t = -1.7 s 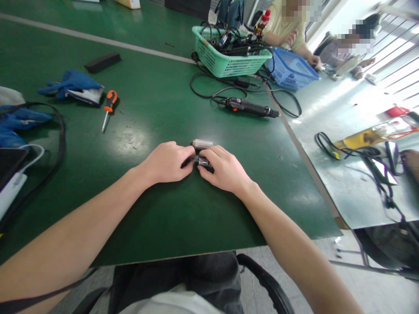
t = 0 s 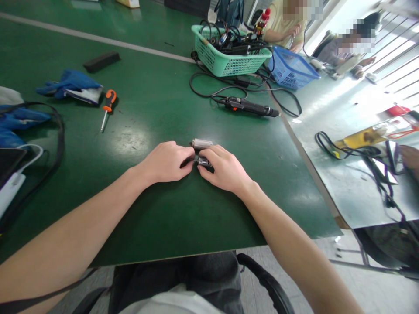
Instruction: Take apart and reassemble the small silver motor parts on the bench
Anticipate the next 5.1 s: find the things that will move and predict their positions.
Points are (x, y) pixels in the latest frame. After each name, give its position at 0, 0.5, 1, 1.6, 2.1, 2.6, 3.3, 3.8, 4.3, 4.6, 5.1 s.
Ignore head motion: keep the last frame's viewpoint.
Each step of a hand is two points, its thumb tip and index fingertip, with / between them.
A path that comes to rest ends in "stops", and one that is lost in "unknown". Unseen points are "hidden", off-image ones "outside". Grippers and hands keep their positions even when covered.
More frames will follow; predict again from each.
small silver motor with black end: (203, 162) (203, 161) (281, 147) (288, 150) stops
small silver motor with black end: (202, 144) (202, 144) (202, 144) (196, 141) (200, 155) stops
left hand: (192, 162)/(189, 163) (196, 167)/(189, 161) (190, 163)/(186, 163) (187, 164)/(184, 165) (187, 159)/(188, 154) stops
right hand: (201, 166)/(198, 162) (207, 169)/(196, 165) (278, 148)/(272, 144) (194, 151)/(194, 134) (196, 162)/(192, 151) stops

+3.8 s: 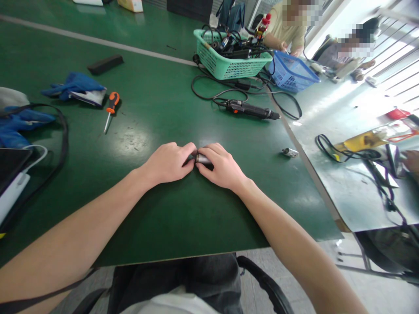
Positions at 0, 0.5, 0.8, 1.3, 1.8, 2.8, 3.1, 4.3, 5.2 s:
small silver motor with black end: (204, 159) (204, 159) (203, 159) (204, 158) (204, 158) (204, 158) (204, 158) (205, 158) (278, 138)
right hand: (200, 164)/(194, 156) (200, 164)/(195, 155) (200, 164)/(195, 156) (200, 164)/(195, 155) (200, 164)/(195, 155) (201, 163)/(197, 155) (201, 163)/(196, 155) (202, 164)/(196, 153) (276, 138)/(271, 134)

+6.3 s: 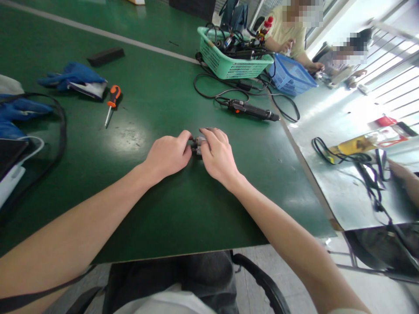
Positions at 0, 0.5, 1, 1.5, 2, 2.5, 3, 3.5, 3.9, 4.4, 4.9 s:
small silver motor with black end: (199, 150) (209, 150) (212, 154) (212, 156) (212, 161) stops
left hand: (189, 146)/(189, 139) (193, 152)/(202, 139) (194, 152)/(203, 141) (197, 159)/(195, 158) (199, 163)/(194, 163) stops
right hand: (205, 142)/(197, 131) (207, 154)/(205, 146) (209, 161)/(206, 154) (209, 162)/(206, 155) (204, 167)/(201, 156) (205, 165)/(203, 158) stops

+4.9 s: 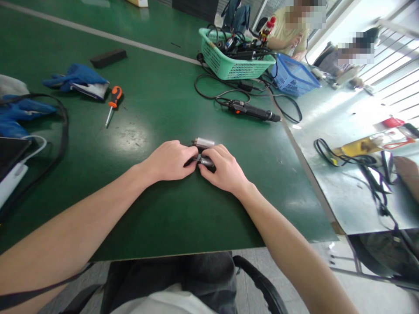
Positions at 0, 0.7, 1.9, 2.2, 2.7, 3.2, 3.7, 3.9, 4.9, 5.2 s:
small silver motor with black end: (206, 160) (205, 161) (205, 161) (206, 161) (207, 160) (272, 146) stops
small silver motor with black end: (205, 142) (205, 142) (205, 142) (205, 142) (205, 142) (205, 142) (205, 142) (205, 142) (209, 158) (206, 160)
left hand: (195, 162)/(191, 162) (194, 162)/(189, 163) (194, 162)/(189, 164) (194, 162)/(191, 163) (199, 165)/(192, 160) (196, 160)/(190, 159) (194, 160)/(189, 160) (193, 154)/(190, 155) (196, 161)/(194, 158) (195, 161)/(193, 160)
right hand: (202, 165)/(200, 159) (203, 165)/(200, 160) (203, 165)/(200, 160) (203, 165)/(200, 160) (208, 169)/(196, 165) (268, 149)/(263, 144) (262, 141)/(267, 126) (207, 153)/(207, 134) (213, 165)/(206, 156) (204, 166)/(199, 155)

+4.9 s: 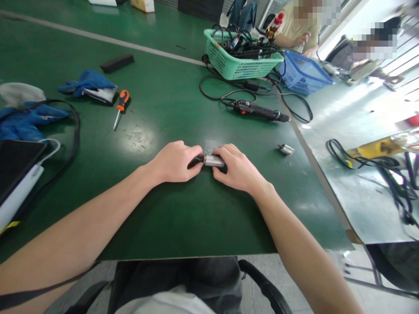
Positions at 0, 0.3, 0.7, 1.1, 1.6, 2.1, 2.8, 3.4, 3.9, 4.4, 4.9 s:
small silver motor with black end: (213, 160) (211, 163) (210, 162) (210, 162) (211, 163) (211, 163) (211, 162) (211, 162) (211, 162) (214, 160) (274, 141)
right hand: (218, 168)/(210, 159) (209, 169)/(203, 158) (204, 168)/(201, 159) (204, 168)/(201, 159) (206, 168)/(203, 160) (206, 168)/(203, 160) (207, 168)/(203, 160) (207, 168)/(203, 160) (206, 168)/(200, 157) (214, 164)/(203, 159) (273, 142)/(268, 136)

